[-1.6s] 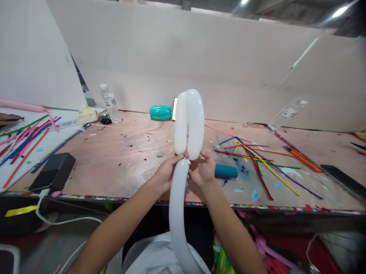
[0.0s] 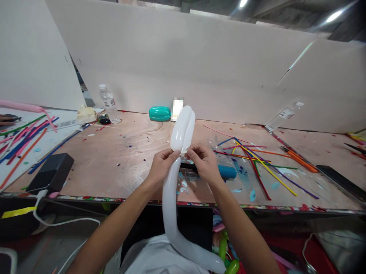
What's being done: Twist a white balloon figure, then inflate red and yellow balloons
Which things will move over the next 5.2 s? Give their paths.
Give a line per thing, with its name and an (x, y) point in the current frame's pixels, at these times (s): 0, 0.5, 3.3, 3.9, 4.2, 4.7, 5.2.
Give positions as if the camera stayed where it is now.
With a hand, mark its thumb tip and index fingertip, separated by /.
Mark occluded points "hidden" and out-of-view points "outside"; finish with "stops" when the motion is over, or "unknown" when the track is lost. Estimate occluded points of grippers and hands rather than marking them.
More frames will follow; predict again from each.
long white balloon: (174, 162) (173, 160) (170, 161) (173, 168) (175, 160) (177, 128) (171, 122)
left hand: (181, 151)/(181, 156) (177, 147)/(177, 154) (176, 155)/(175, 158) (179, 158)/(182, 165) (182, 146)/(184, 152) (183, 116)/(183, 122) (173, 110)/(174, 116)
right hand: (187, 150)/(186, 154) (187, 157)/(188, 163) unknown

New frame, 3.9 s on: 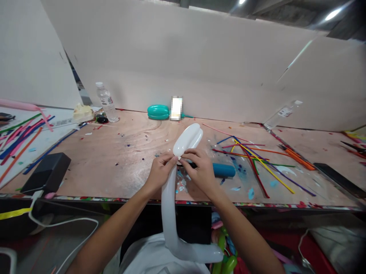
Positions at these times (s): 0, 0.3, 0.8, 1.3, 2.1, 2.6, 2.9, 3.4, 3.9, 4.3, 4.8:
long white balloon: (173, 167) (174, 160) (177, 127) (170, 120) (170, 129) (171, 130) (171, 129) (172, 130) (172, 128) (181, 124) (181, 132)
left hand: (179, 157)/(181, 164) (182, 145)/(184, 151) (183, 115)/(183, 121) (173, 109)/(174, 114) (173, 121)/(175, 125) (177, 123)/(176, 126) (176, 122)/(176, 121) (177, 120)/(176, 112) (175, 118)/(176, 114) (177, 117)/(179, 118) (183, 133)/(186, 131)
right hand: (182, 159)/(180, 158) (182, 148)/(182, 147) (184, 120)/(184, 120) (178, 118)/(176, 119) (179, 124)/(178, 128) (183, 123)/(182, 124) (178, 121)/(178, 119) (181, 118)/(179, 121) (184, 115)/(180, 115) (190, 111)/(188, 111) (188, 112)/(184, 115)

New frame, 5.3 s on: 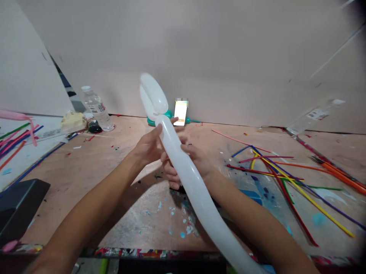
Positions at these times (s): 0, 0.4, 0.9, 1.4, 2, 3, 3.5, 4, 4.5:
long white balloon: (171, 140) (181, 157) (191, 177) (194, 181) (189, 176) (183, 155) (178, 165) (179, 162) (178, 168)
right hand: (182, 147)/(164, 161) (201, 190)/(180, 191) (212, 221)/(193, 218) (219, 242)/(204, 236) (216, 230)/(197, 228) (189, 177)/(191, 169) (183, 184)/(180, 172) (185, 181)/(184, 173) (187, 185)/(189, 173)

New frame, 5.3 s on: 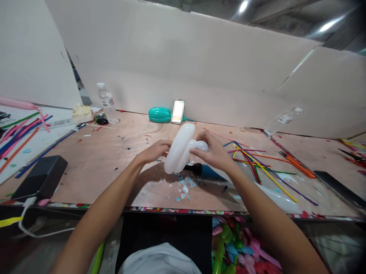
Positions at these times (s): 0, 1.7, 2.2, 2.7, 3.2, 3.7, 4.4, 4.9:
long white balloon: (186, 148) (168, 145) (186, 142) (173, 139) (166, 133) (165, 133) (168, 142) (168, 155)
left hand: (170, 151)/(181, 151) (169, 134)/(184, 138) (185, 148)/(187, 146) (185, 169)/(191, 156) (189, 158)/(184, 156) (183, 148)/(181, 149) (172, 138)/(168, 136) (148, 125)/(142, 118)
right hand: (191, 150)/(197, 142) (190, 173)/(194, 157) (189, 168)/(190, 157) (195, 173)/(184, 178) (181, 167)/(184, 169) (178, 157)/(180, 153) (180, 157)/(182, 157) (186, 164)/(187, 165)

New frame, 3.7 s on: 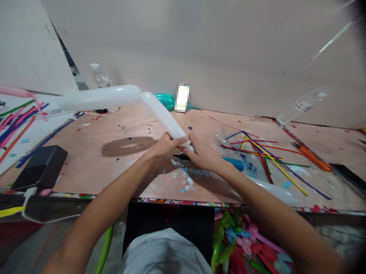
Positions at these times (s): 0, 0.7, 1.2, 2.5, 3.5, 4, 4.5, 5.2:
long white balloon: (168, 121) (171, 132) (171, 146) (170, 130) (167, 122) (159, 118) (166, 122) (164, 123)
left hand: (188, 139)/(186, 139) (177, 127)/(171, 125) (149, 113)/(141, 105) (123, 104)/(126, 105) (182, 143)/(180, 134) (182, 134)/(172, 134) (177, 128)/(173, 130) (166, 120)/(161, 112)
right hand: (182, 148)/(185, 144) (184, 148)/(186, 148) (191, 156)/(192, 156) (192, 158)/(188, 156) (181, 144)/(179, 153) (175, 142)/(177, 141) (173, 145)/(174, 144) (181, 145)/(181, 144)

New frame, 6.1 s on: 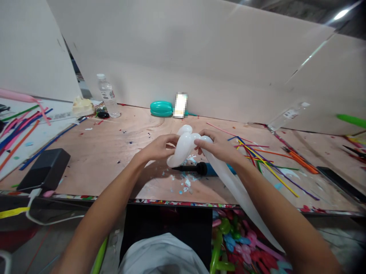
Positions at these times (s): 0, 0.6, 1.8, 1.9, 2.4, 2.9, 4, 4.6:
long white balloon: (186, 145) (185, 148) (167, 126) (167, 126) (173, 124) (173, 127) (162, 132) (161, 134)
left hand: (179, 151)/(187, 144) (186, 155)/(186, 143) (165, 130)/(162, 127) (164, 130)/(161, 127) (174, 132)/(165, 119) (177, 142)/(168, 116) (145, 122)/(158, 120) (139, 120)/(158, 119)
right hand: (194, 141)/(196, 144) (186, 143)/(185, 147) (170, 152)/(169, 140) (173, 149)/(171, 139) (173, 151)/(173, 132) (181, 146)/(180, 139) (179, 139)/(172, 150) (178, 151)/(167, 162)

